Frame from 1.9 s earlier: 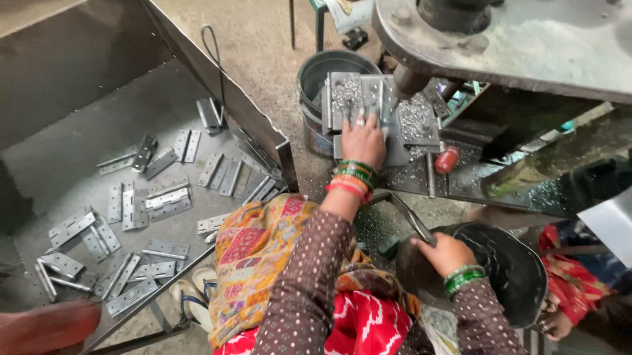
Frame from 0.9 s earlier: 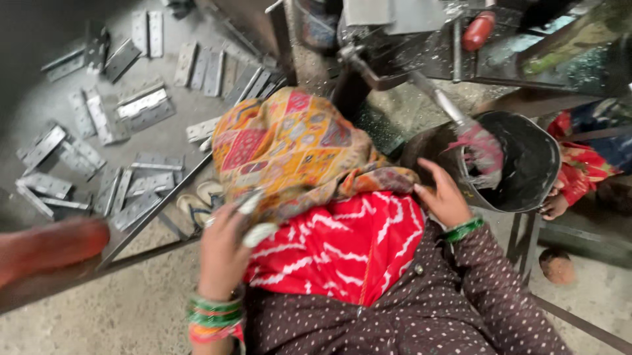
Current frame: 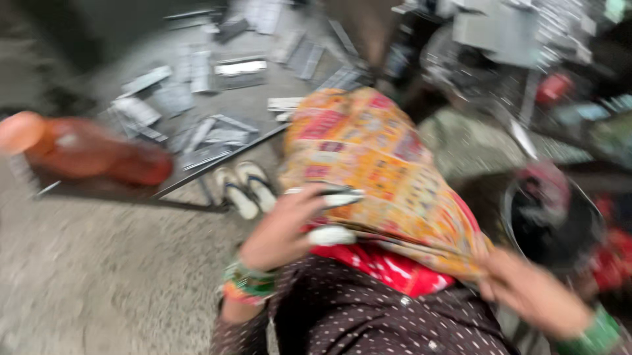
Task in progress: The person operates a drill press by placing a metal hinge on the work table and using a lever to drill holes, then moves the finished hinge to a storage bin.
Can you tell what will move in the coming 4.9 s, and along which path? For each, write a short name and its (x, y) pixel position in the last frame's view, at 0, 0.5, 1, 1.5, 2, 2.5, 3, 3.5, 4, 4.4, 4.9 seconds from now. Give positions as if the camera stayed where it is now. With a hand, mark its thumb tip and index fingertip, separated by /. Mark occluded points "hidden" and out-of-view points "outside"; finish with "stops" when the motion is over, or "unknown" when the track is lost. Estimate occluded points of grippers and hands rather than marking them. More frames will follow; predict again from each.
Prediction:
metal lever handle: (517, 133) (517, 133) (517, 133) (517, 133) (517, 133) (498, 150) (484, 153) (482, 152) (475, 160) (467, 159) (466, 158)
steel hinge: (241, 73) (241, 73) (241, 57) (254, 41) (354, 20) (522, 40) (525, 34) (523, 33) (518, 31) (513, 7) outside
left hand: (338, 238)/(338, 203) (262, 147)/(249, 138) (245, 62)/(226, 53) (257, 66)/(245, 40) (331, 58)/(344, 38) (492, 76)/(485, 35) (519, 62)/(496, 44) (508, 68)/(494, 55) (512, 53)/(489, 61) (495, 51)/(486, 53) (491, 40)/(484, 44)
right hand: (487, 276)/(478, 245) (440, 240)/(431, 234) (329, 203)/(321, 211) (326, 205)/(317, 211) (394, 191)/(391, 182) (497, 179)/(519, 169) (483, 179)/(500, 186) (479, 178)/(492, 188) (470, 183)/(483, 193) (466, 181)/(476, 188) (465, 180)/(476, 190)

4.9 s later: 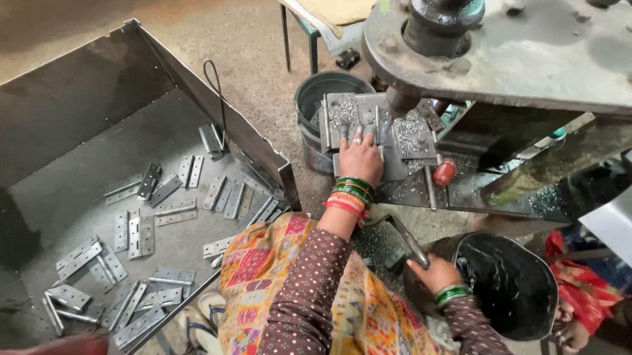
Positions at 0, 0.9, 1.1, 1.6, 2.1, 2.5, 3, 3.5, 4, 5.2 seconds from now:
steel hinge: (375, 123) (395, 175) (406, 181) (388, 154) (386, 162) (383, 155) (381, 148) (383, 146) (379, 138) (372, 121)
left hand: (375, 152)/(373, 154) (387, 203)/(385, 184) (398, 198)/(398, 187) (378, 165)/(380, 143) (387, 190)/(382, 176) (396, 176)/(380, 166) (386, 166)/(377, 149) (391, 166)/(378, 158) (383, 158)/(376, 156) (383, 155)/(377, 157)
right hand: (412, 260)/(427, 264) (418, 256)/(436, 260) (419, 254)/(438, 257) (420, 255)/(438, 257) (422, 252)/(440, 261) (421, 253)/(437, 261) (420, 254)/(439, 259) (411, 260)/(425, 264) (417, 256)/(435, 261) (416, 254)/(431, 260)

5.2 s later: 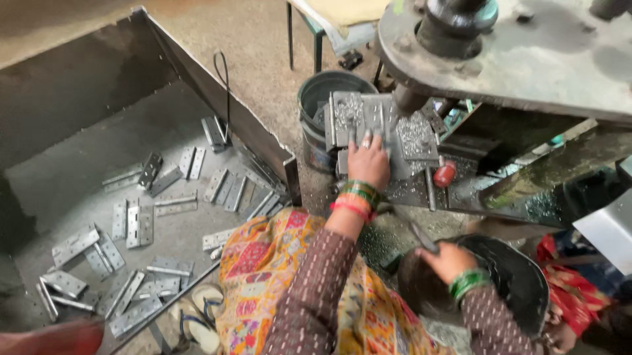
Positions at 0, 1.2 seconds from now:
steel hinge: (378, 120) (364, 127)
left hand: (388, 154)/(381, 156) (313, 177)/(309, 162)

